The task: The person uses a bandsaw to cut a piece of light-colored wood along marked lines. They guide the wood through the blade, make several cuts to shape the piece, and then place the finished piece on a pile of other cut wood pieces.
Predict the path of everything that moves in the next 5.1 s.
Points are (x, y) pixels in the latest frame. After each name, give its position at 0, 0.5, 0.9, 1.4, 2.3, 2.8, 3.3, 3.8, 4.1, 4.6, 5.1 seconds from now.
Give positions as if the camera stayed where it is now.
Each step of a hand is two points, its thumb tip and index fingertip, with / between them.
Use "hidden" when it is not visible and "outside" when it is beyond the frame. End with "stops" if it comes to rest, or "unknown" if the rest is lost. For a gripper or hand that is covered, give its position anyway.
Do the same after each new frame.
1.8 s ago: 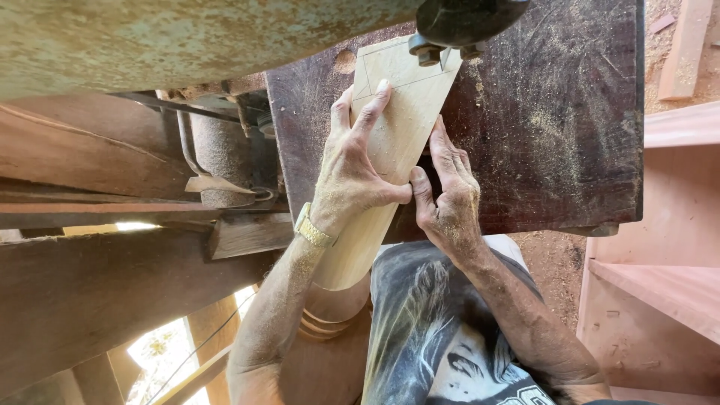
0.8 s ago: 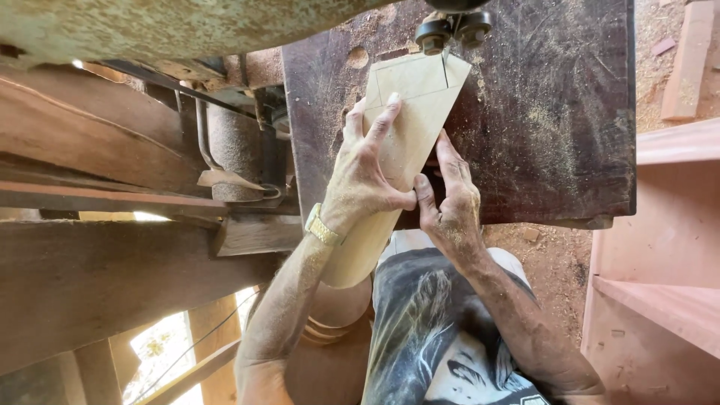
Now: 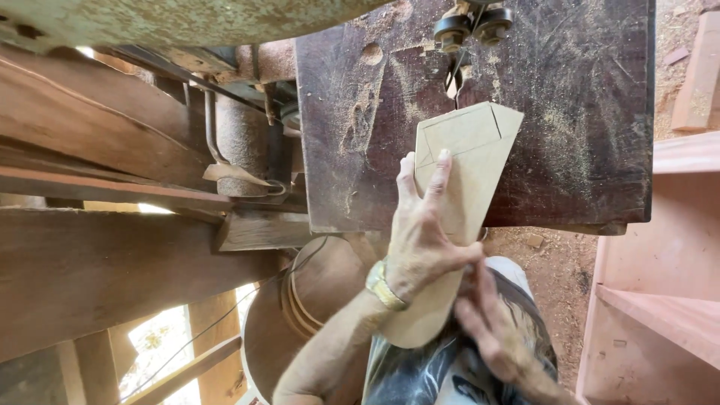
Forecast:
light wood piece with rounded end: (452, 214) (489, 207) (492, 196) (509, 177) (501, 159) (502, 157) (505, 155) (509, 149) (511, 148) (515, 145) (515, 142)
left hand: (481, 247)/(436, 150) (462, 200)/(411, 136) (448, 217)/(421, 159) (444, 189)/(424, 141) (439, 175)/(420, 131) (440, 174)/(420, 129) (441, 171)/(423, 126) (444, 168)/(426, 122) (444, 165)/(426, 119) (445, 161)/(428, 115) (445, 159)/(427, 111)
right hand: (461, 300)/(480, 252) (488, 322)/(552, 249) (491, 261)/(533, 200) (492, 220)/(512, 145) (488, 202)/(502, 127) (490, 202)/(503, 126) (492, 197)/(507, 122) (495, 196)/(509, 117) (496, 194)/(512, 115) (498, 190)/(517, 112) (500, 188)/(513, 110)

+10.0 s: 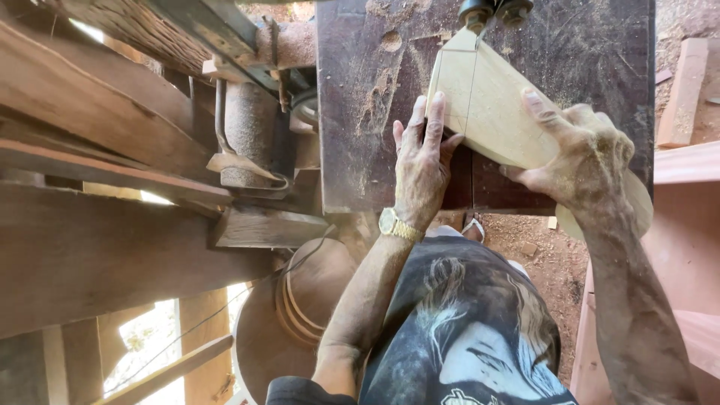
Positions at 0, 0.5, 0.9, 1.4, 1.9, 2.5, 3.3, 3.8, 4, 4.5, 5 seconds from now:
light wood piece with rounded end: (525, 137) (529, 134) (511, 167) (511, 162) (508, 159) (513, 173) (492, 162) (474, 153) (476, 145) (482, 132) (478, 134)
small light wood offcut: hidden (455, 33) (455, 33) (402, 25) (410, 4) hidden hidden hidden hidden hidden hidden
left hand: (453, 138)/(436, 94) (459, 136)/(440, 94) (402, 60)/(394, 32) (385, 55)/(387, 51) (376, 38)/(378, 19) (394, 174)/(377, 178) (451, 278)/(429, 206) (447, 253)/(400, 193) (435, 245)/(401, 189) (436, 237)/(404, 181) (441, 241)/(406, 180)
right hand: (507, 173)/(529, 93) (510, 170)/(535, 92) (513, 211)/(517, 139) (503, 208)/(517, 133) (495, 208)/(515, 133) (497, 221)/(528, 150) (466, 188)/(541, 142) (551, 84)/(547, 87) (556, 78)/(554, 89) (570, 81)/(562, 82) (568, 76)/(558, 75)

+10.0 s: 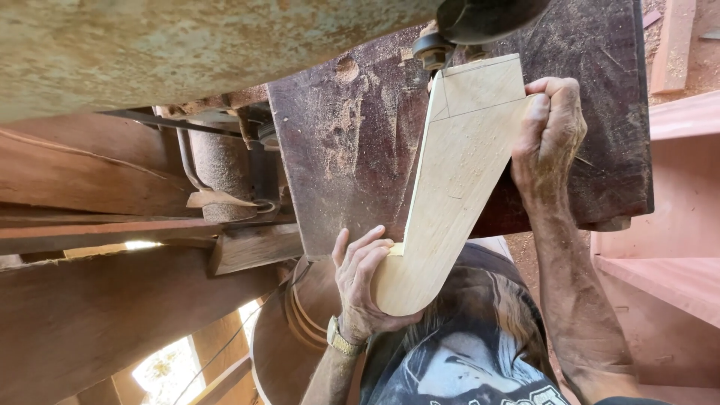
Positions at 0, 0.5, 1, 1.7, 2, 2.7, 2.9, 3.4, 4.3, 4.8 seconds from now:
light wood piece with rounded end: (456, 180) (454, 176) (452, 172) (453, 173) (455, 172) (455, 172) (456, 171) (454, 171) (456, 165) (456, 161)
left hand: (430, 307)/(388, 246) (434, 298)/(388, 244) (428, 296)/(383, 241) (429, 296)/(385, 243) (436, 296)/(389, 245) (434, 293)/(390, 243) (436, 294)/(391, 243) (434, 292)/(390, 241) (439, 290)/(391, 237) (438, 288)/(392, 236)
right hand: (548, 96)/(533, 99) (542, 94)/(530, 91) (540, 90)/(530, 88) (542, 93)/(530, 91) (545, 90)/(531, 87) (543, 83)/(532, 85) (544, 85)/(532, 83) (542, 82)/(530, 82) (543, 77)/(530, 75) (543, 74)/(530, 71)

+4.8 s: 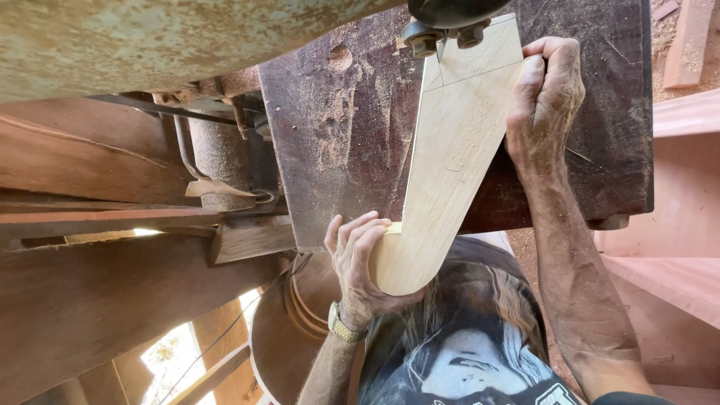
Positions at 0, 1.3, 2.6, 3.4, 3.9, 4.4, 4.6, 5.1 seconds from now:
light wood piece with rounded end: (451, 152) (452, 143) (452, 136) (452, 137) (452, 135) (450, 138) (450, 141) (446, 177)
left hand: (431, 281)/(384, 228) (431, 272)/(384, 219) (430, 267)/(385, 215) (434, 267)/(388, 213) (434, 267)/(387, 212) (433, 266)/(387, 213) (430, 268)/(386, 217) (423, 296)/(381, 246)
right hand: (543, 62)/(530, 59) (545, 54)/(530, 51) (543, 44)/(529, 42) (547, 39)/(531, 38) (550, 38)/(530, 39) (545, 37)/(528, 35) (544, 42)/(527, 42) (540, 86)/(528, 86)

